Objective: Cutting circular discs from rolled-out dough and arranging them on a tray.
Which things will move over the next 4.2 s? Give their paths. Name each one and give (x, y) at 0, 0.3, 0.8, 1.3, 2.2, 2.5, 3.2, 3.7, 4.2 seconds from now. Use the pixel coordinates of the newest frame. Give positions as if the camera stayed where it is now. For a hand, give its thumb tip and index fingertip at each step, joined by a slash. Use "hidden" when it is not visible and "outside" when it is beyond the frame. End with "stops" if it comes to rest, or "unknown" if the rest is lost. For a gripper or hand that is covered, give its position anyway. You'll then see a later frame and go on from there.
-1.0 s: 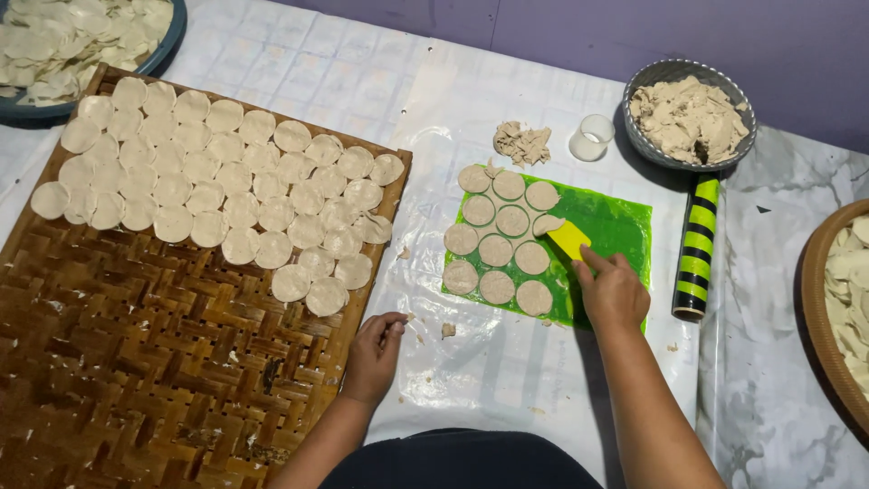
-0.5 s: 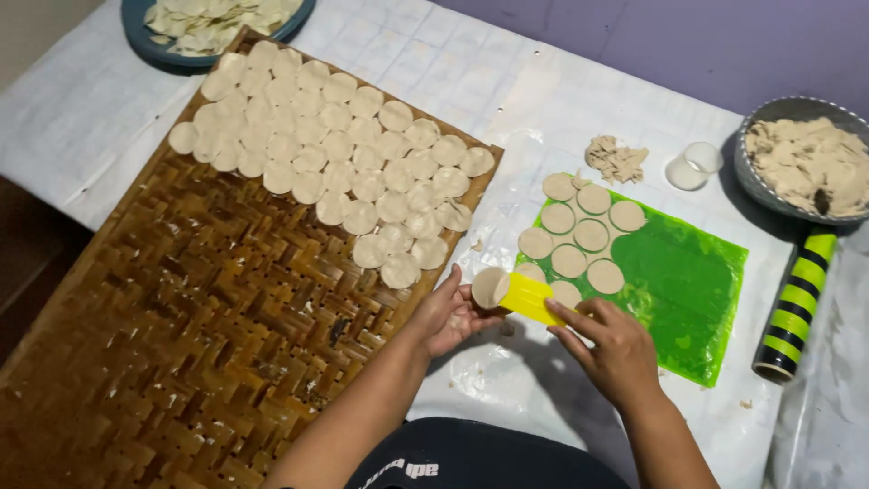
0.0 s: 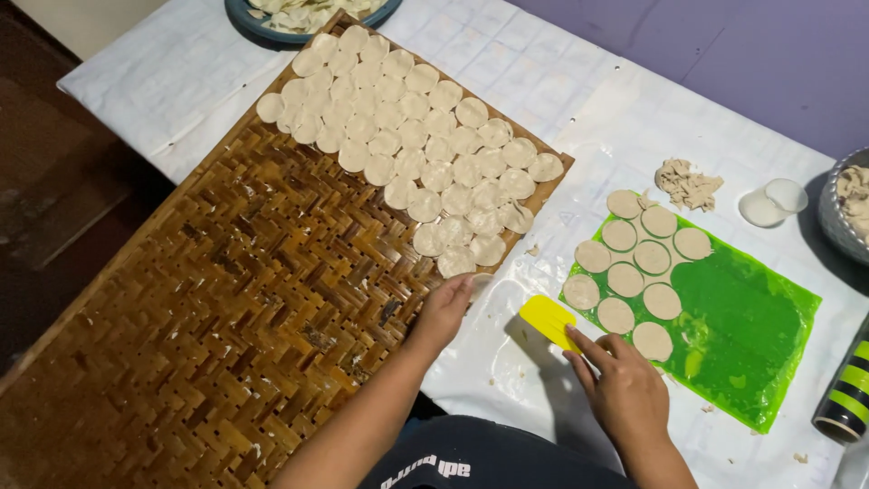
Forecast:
yellow plastic spatula: (550, 321) (562, 330) (576, 334) (704, 302) (714, 253) (641, 240) (513, 315) (533, 322) (541, 328)
round beige dough disc: (475, 285) (431, 275) (424, 269) stops
round beige dough disc: (693, 243) (693, 243) (693, 243) (693, 243) (693, 238) (621, 219) (471, 305) (394, 250) (393, 248)
left hand: (469, 281)/(484, 281) (430, 283)/(431, 266) (410, 279)/(423, 252) (472, 310)/(466, 272) (478, 318)/(468, 278) (476, 284)/(483, 266) (432, 268)/(449, 257) (365, 221)/(370, 204) (364, 221)/(354, 198)
right hand: (568, 357)/(570, 333) (579, 367)/(582, 343) (591, 373)/(594, 346) (705, 328)/(718, 317) (717, 282)/(728, 267) (654, 275)/(662, 253) (534, 342)/(529, 319) (555, 353)/(552, 333) (564, 361)/(562, 339)

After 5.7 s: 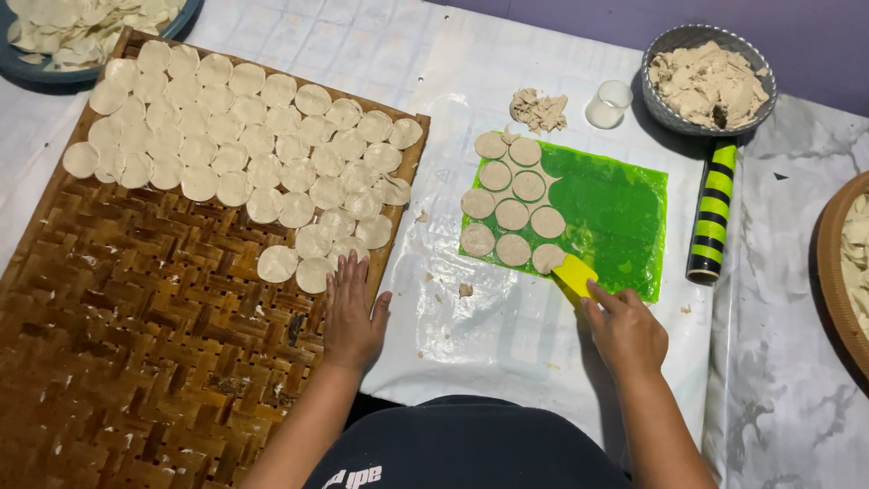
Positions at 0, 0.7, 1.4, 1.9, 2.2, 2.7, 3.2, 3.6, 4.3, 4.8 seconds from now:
yellow plastic spatula: (576, 276) (462, 302) (475, 296) (486, 294) (488, 294) (570, 263) (572, 248) (567, 238) (454, 290) (469, 292)
round beige dough disc: (549, 258) (418, 300) (256, 249) (276, 233) (270, 238) stops
round beige dough disc: (547, 221) (547, 221) (547, 221) (547, 221) (547, 221) (547, 221) (547, 221) (542, 223) (411, 285) (307, 269)
left hand: (392, 292)/(363, 256) (374, 266)/(406, 260) (224, 250)/(230, 231) (246, 224)/(249, 212) (240, 229)/(236, 211) (376, 294)/(349, 259) (388, 300)/(360, 264) (383, 298)/(357, 263) (354, 259)/(399, 255) (290, 272)/(294, 247)
right hand: (586, 303)/(592, 285) (491, 327)/(479, 304) (500, 323)/(496, 301) (507, 323)/(505, 302) (510, 323)/(509, 302) (579, 287)/(585, 272) (581, 272)/(585, 261) (577, 264)/(581, 249) (484, 314)/(472, 291) (496, 317)/(490, 297)

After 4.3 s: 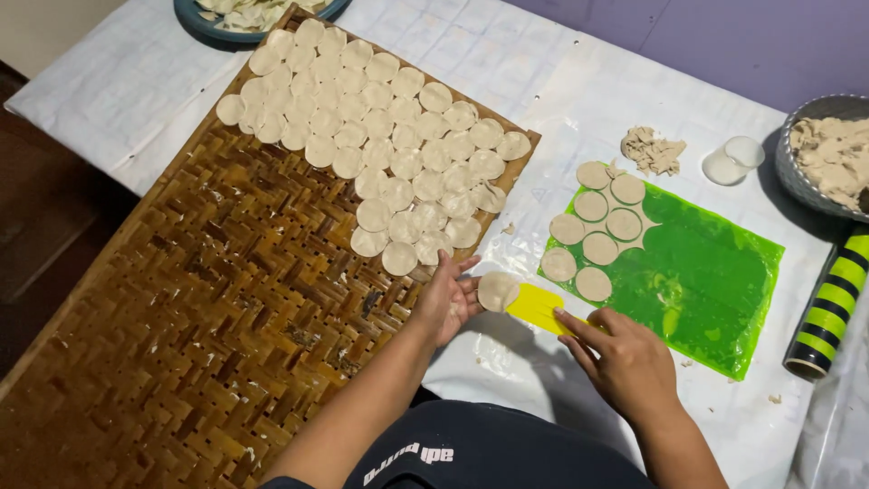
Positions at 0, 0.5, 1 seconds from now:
yellow plastic spatula: (538, 307) (547, 314) (559, 317)
round beige dough disc: (498, 291) (397, 250) (347, 220)
left hand: (441, 252)/(481, 259) (385, 250)/(390, 227) (315, 214)/(311, 198)
right hand: (564, 339)/(557, 313) (570, 346)/(568, 325) (581, 352)/(582, 328)

